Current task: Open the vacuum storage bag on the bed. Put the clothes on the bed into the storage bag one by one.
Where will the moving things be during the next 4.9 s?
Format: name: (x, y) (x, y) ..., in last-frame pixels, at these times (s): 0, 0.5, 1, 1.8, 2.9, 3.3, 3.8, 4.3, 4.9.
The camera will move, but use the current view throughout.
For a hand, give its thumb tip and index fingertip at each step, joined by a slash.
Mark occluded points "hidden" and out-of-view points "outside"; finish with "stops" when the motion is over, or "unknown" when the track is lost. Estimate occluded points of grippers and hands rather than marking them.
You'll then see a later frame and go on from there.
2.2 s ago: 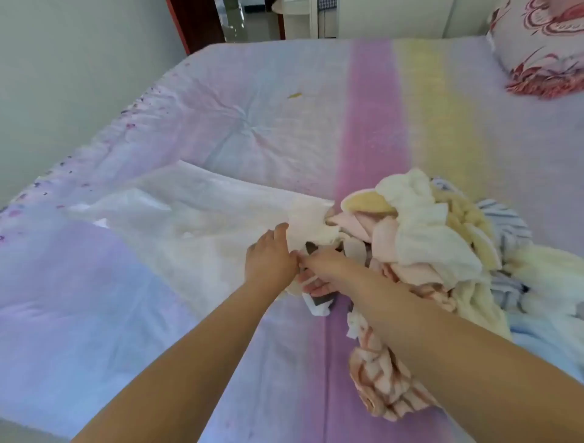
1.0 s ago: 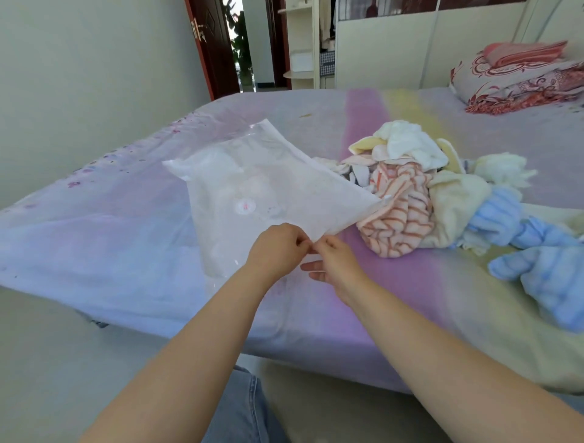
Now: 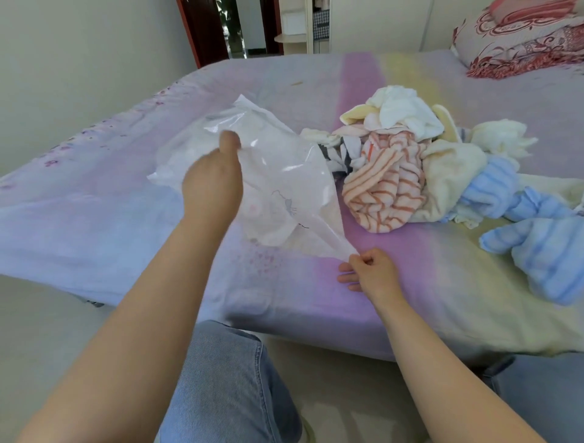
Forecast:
clear plastic storage bag: (260, 178) (271, 186) (265, 185) (256, 182) (292, 188) (281, 193) (274, 191) (265, 185) (279, 185)
blue striped garment: (543, 248) (543, 248) (543, 248) (543, 248) (474, 229) (425, 261) (443, 214) (259, 172) (270, 175)
left hand: (219, 163)/(223, 141) (287, 174)/(294, 139) (288, 246)/(266, 199) (263, 203)/(266, 193) (336, 211)/(340, 187) (316, 212)/(321, 188) (313, 205)/(311, 177) (285, 204)/(290, 179) (322, 197)/(327, 174)
right hand: (353, 257)/(358, 260) (351, 245)/(355, 244) (349, 238)/(352, 235) (337, 252)/(338, 242) (467, 252)/(488, 227) (414, 255)/(435, 241) (439, 219)/(486, 204) (282, 220)/(284, 198) (453, 194)/(496, 160)

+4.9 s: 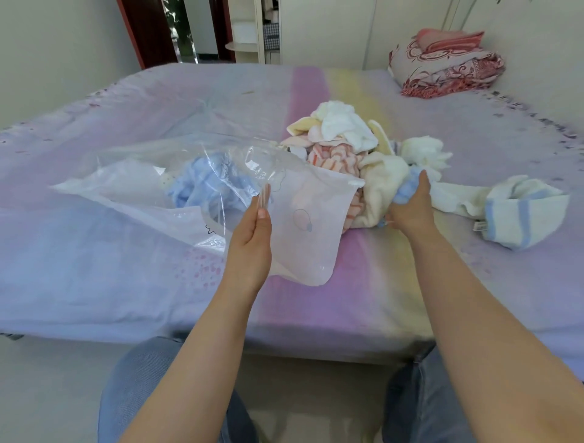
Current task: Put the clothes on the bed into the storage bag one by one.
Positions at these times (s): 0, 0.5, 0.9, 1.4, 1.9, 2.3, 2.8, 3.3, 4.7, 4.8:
clear plastic storage bag: (219, 196) (221, 193) (223, 194) (218, 201) (217, 202) (202, 198) (215, 201) (219, 203) (222, 211) (221, 211)
blue striped garment: (409, 187) (421, 194) (349, 235) (335, 252) (260, 215) (231, 192) (243, 213) stops
cream garment: (381, 185) (381, 185) (381, 185) (381, 185) (381, 185) (381, 185) (388, 189) (397, 197) (367, 291) (372, 300)
left hand: (262, 208)/(268, 185) (264, 205)/(267, 181) (265, 206)/(268, 181) (260, 221)/(267, 200) (244, 222)/(250, 199) (221, 217)/(231, 194) (248, 207)/(254, 183) (247, 210)/(255, 186) (253, 217)/(260, 193) (252, 218)/(259, 195)
right hand: (386, 202)/(419, 172) (427, 180)/(441, 190) (353, 222)/(354, 216) (322, 273)/(335, 229) (257, 251)/(265, 216) (230, 229)/(223, 225) (366, 203)/(385, 177) (389, 221)/(399, 213) (350, 285)/(413, 241) (357, 287)/(427, 256)

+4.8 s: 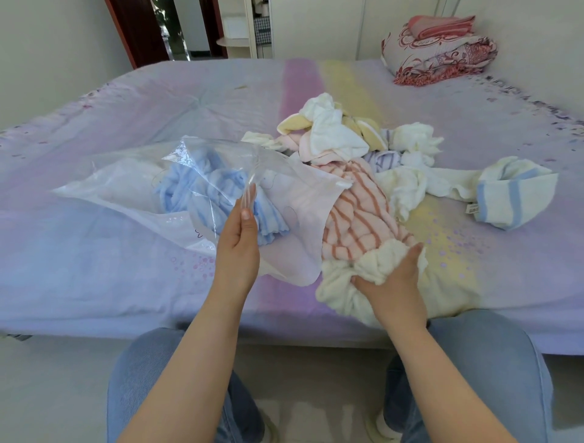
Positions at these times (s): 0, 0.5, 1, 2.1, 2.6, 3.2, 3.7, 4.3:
clear plastic storage bag: (214, 201) (218, 205) (209, 207) (207, 203) (204, 204) (199, 203) (188, 196) (204, 202)
cream garment: (365, 281) (346, 302) (382, 210) (272, 249) (236, 198) (218, 200) (184, 188) (153, 174)
left hand: (246, 207)/(251, 184) (260, 210)/(264, 187) (259, 209)/(263, 185) (235, 218)/(244, 194) (222, 218)/(237, 197) (213, 213)/(232, 197) (193, 204)/(210, 187) (222, 206)/(234, 186)
right hand: (352, 272)/(419, 239) (333, 286)/(354, 284) (364, 213)/(363, 204) (258, 272)/(287, 234) (224, 237)/(228, 238) (255, 236)/(249, 228) (243, 229)/(229, 214) (334, 245)/(336, 252)

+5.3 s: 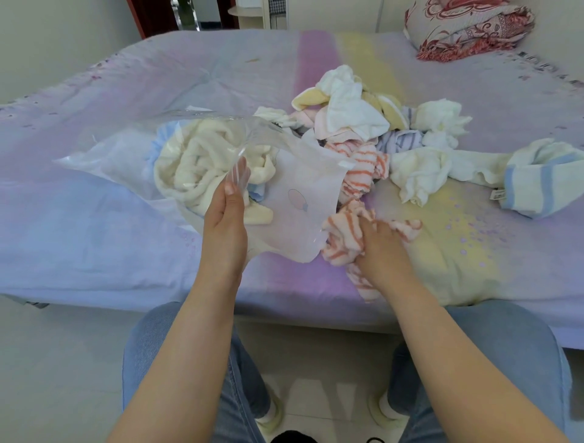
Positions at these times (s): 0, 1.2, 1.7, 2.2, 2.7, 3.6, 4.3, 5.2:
clear plastic storage bag: (214, 178) (201, 172) (206, 173) (188, 157) (176, 154) (172, 159) (201, 152) (203, 136)
pink garment with rust stripes: (358, 239) (234, 174) (233, 177) (233, 177) (233, 177) (226, 181) (247, 170) (247, 170)
white garment with orange stripes: (363, 167) (363, 167) (363, 167) (363, 167) (363, 167) (363, 167) (349, 162) (283, 135)
left hand: (232, 180)/(242, 159) (212, 181)/(236, 176) (241, 204)/(230, 173) (235, 200)/(221, 174) (193, 207)/(158, 193) (198, 207)/(194, 197) (208, 159)/(210, 143) (207, 134)/(217, 148)
right hand: (354, 247)/(358, 213) (223, 210)/(223, 210) (299, 211)/(301, 224) (258, 206)/(254, 179) (262, 211)/(258, 199) (246, 209)/(227, 174) (341, 172)/(366, 163) (272, 119)/(285, 106)

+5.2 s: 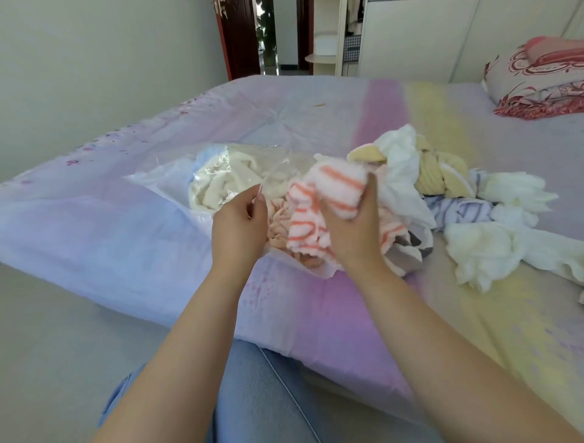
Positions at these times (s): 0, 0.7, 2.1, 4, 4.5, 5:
clear plastic storage bag: (251, 194) (244, 199) (239, 204) (237, 213) (237, 213) (230, 213)
white garment with orange stripes: (327, 206) (292, 228) (255, 226) stops
grey and white garment: (412, 245) (412, 245) (363, 244) (356, 329) (337, 358) (324, 310)
left hand: (254, 193)/(262, 205) (256, 221)/(265, 204) (246, 228)/(245, 204) (351, 291)/(354, 288) (322, 274)/(344, 296) (275, 273)/(258, 243)
right hand: (318, 190)/(333, 178) (301, 228)/(309, 213) (334, 257)/(351, 234) (351, 300)/(348, 289) unknown

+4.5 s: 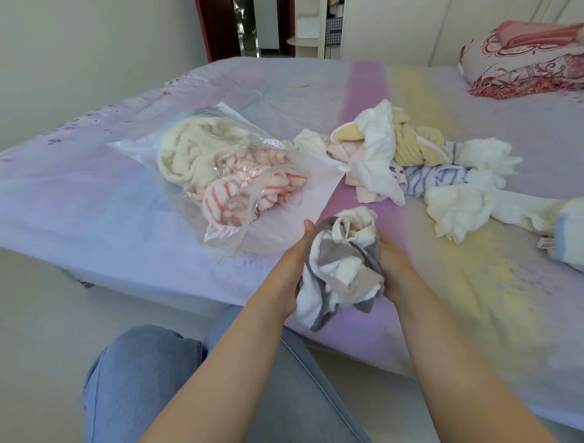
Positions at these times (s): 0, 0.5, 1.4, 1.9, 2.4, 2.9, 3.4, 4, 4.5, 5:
clear plastic storage bag: (233, 178) (229, 176) (235, 162) (233, 156) (233, 156) (240, 161) (237, 168) (237, 168) (237, 168) (232, 178)
grey and white garment: (340, 265) (328, 236) (269, 165) (233, 131) (207, 140) stops
white cloth: (378, 151) (378, 151) (378, 151) (378, 151) (378, 151) (378, 133) (354, 169) (325, 250) (322, 215) (259, 214)
left hand: (320, 221)/(339, 242) (276, 223)/(259, 197) (251, 142)/(259, 148) (213, 121)/(230, 121) (221, 122)/(235, 131) (247, 121)/(260, 121) (295, 152)/(304, 117) (322, 252)/(312, 240) (270, 237)/(282, 269) (248, 248)/(265, 265)

